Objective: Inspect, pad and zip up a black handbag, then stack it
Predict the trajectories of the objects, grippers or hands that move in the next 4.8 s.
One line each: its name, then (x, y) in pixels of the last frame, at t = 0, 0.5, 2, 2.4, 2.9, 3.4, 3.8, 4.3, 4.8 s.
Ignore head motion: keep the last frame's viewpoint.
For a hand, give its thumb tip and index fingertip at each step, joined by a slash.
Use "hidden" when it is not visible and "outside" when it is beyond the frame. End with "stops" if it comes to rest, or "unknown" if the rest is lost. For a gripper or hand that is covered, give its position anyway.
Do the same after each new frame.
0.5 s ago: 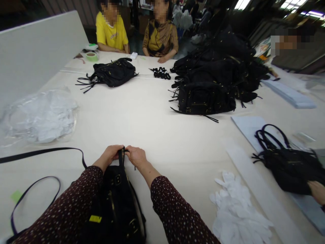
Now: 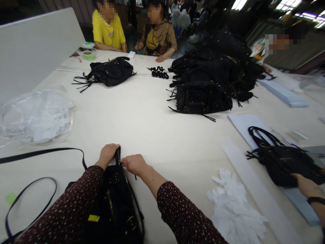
black handbag with gold hardware: (112, 207) (104, 218) outside outside outside outside (88, 243) outside outside
left hand: (118, 151)/(120, 149) (114, 146)/(112, 145) outside outside outside outside outside outside outside
right hand: (125, 165)/(125, 166) (134, 192)/(131, 187) outside outside outside outside outside outside outside

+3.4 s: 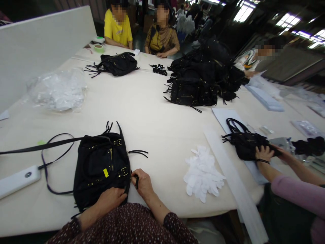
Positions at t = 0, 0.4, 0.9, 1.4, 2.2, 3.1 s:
black handbag with gold hardware: (102, 169) (102, 168) (101, 169) (101, 168) (103, 166) (112, 163)
left hand: (125, 192)/(122, 200) (124, 194)/(121, 202) (125, 195)/(121, 205) (123, 196)/(118, 206) (98, 202)/(88, 214) (105, 196)/(112, 191)
right hand: (134, 178)/(131, 175) (131, 188)/(130, 186) (130, 183)/(132, 180) (129, 181)/(129, 178) (132, 150)/(130, 148) (154, 167)/(154, 162)

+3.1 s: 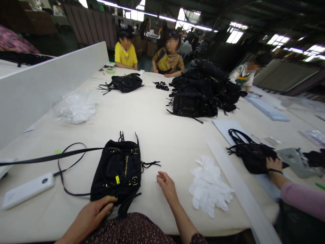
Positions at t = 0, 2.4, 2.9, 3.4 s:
black handbag with gold hardware: (118, 173) (184, 122) (190, 113) (190, 113)
right hand: (158, 177)/(158, 172) (207, 104)/(203, 103) (181, 135)/(180, 133) (171, 234)/(165, 230)

